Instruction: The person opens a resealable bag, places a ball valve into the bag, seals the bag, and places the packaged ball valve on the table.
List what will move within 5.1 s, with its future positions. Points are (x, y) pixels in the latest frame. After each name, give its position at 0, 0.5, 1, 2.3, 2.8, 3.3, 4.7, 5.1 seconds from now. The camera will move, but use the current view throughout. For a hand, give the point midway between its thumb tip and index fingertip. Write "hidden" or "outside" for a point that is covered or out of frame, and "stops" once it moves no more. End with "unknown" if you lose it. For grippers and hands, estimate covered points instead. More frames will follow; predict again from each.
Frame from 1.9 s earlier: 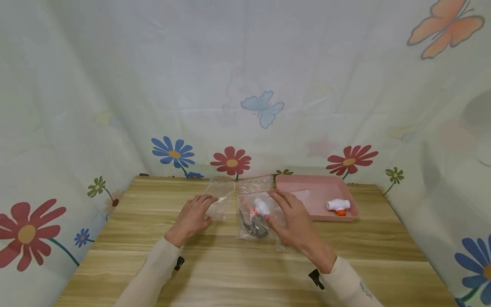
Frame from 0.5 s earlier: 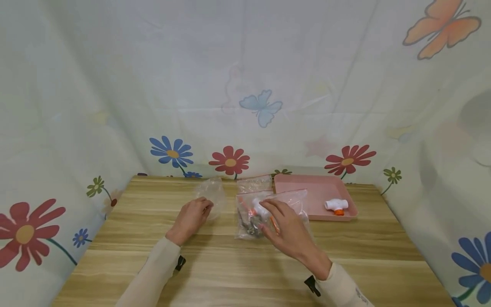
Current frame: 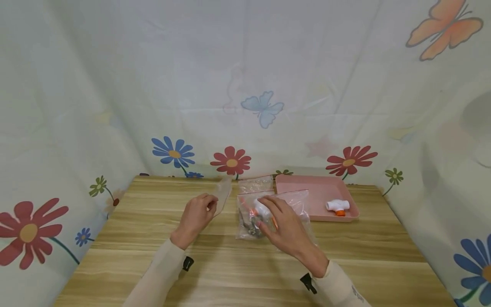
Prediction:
clear resealable plastic bag: (220, 196) (233, 196) (239, 192) (247, 188) (238, 191) (239, 191) (261, 191) (258, 192)
left hand: (222, 201) (227, 199) (234, 198) (255, 204) (260, 207) (260, 210) (243, 205) (246, 201)
right hand: (261, 209) (260, 205) (260, 203) (264, 204) (269, 208) (270, 211) (289, 208) (284, 206)

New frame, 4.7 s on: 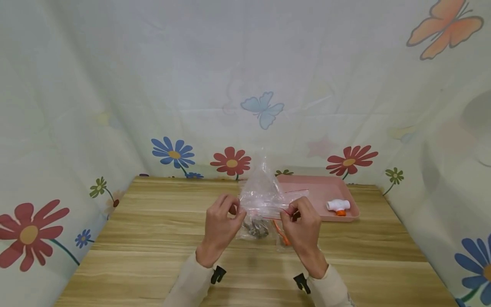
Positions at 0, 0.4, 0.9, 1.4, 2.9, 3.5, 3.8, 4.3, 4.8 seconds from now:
clear resealable plastic bag: (262, 191) (258, 193) (256, 208) (255, 213) (249, 212) stops
left hand: (244, 205) (247, 201) (250, 204) (247, 201) (238, 195) stops
right hand: (290, 209) (285, 206) (276, 205) (274, 204) (307, 182) (322, 176) (325, 179) (332, 189) (331, 203)

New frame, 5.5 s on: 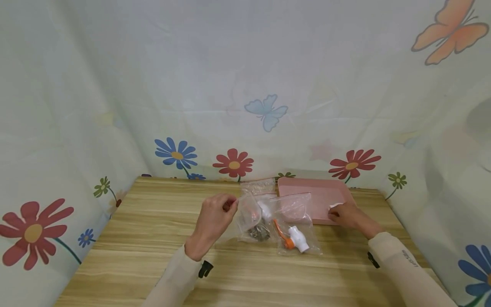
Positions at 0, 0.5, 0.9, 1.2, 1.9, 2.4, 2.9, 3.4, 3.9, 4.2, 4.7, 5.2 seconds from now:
white ball valve with orange handle: (338, 208) (340, 208) (337, 209) (334, 212) (334, 210) (333, 209) (330, 205) (330, 196) (322, 189) (316, 184) (304, 184) (293, 181)
right hand: (329, 215) (326, 216) (325, 218) (327, 217) (329, 209) (335, 198) (334, 194) (335, 187) (331, 182) (325, 180) (316, 181) (312, 179)

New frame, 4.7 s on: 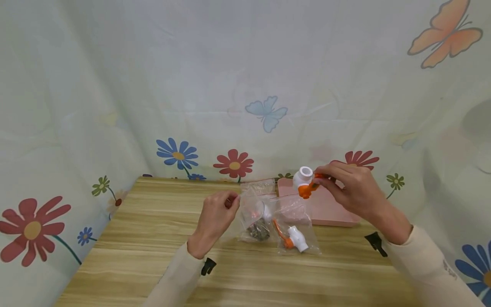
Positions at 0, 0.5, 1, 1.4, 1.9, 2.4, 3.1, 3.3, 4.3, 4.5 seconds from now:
clear resealable plastic bag: (247, 215) (247, 215) (249, 215) (250, 216) (251, 217) (253, 218) (257, 222) (257, 222) (260, 225) (260, 225)
white ball valve with orange handle: (305, 182) (295, 178) (285, 180) (276, 186) (266, 194) (263, 198) (262, 209) (262, 212) (261, 228) (261, 231)
left hand: (244, 197) (245, 196) (247, 195) (248, 195) (250, 195) (253, 196) (258, 198) (259, 200) (263, 202) (263, 201)
right hand: (316, 180) (312, 177) (304, 180) (295, 187) (280, 193) (272, 196) (268, 204) (267, 207) (269, 215) (269, 215)

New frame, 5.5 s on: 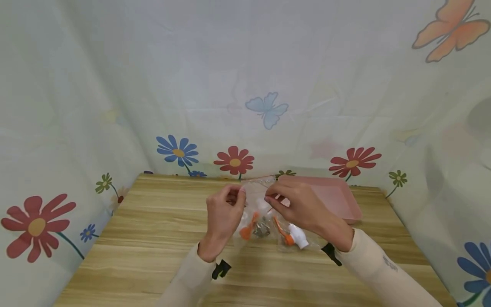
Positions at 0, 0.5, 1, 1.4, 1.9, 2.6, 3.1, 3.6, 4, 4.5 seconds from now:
clear resealable plastic bag: (251, 216) (251, 215) (249, 214) (249, 217) (253, 213) (261, 217) (263, 218) stops
white ball valve with orange handle: (245, 227) (245, 222) (246, 221) (246, 224) (254, 226) (264, 230) (264, 231) (264, 235) stops
left hand: (250, 189) (244, 186) (244, 186) (244, 187) (241, 188) (249, 190) (263, 192) (267, 198) stops

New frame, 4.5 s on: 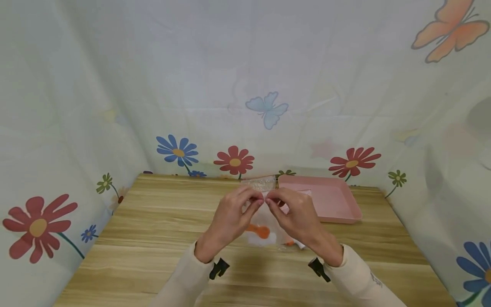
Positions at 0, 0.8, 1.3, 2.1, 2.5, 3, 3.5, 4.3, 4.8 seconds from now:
white ball valve with orange handle: (262, 235) (263, 237) (263, 236) (265, 234) (268, 235) (270, 236) (272, 232) stops
left hand: (266, 201) (261, 204) (258, 205) (254, 205) (254, 205) (251, 205) (251, 206) (246, 208) (243, 208)
right hand: (270, 200) (271, 200) (272, 201) (276, 198) (278, 197) (280, 196) (281, 195) (283, 195) (286, 193)

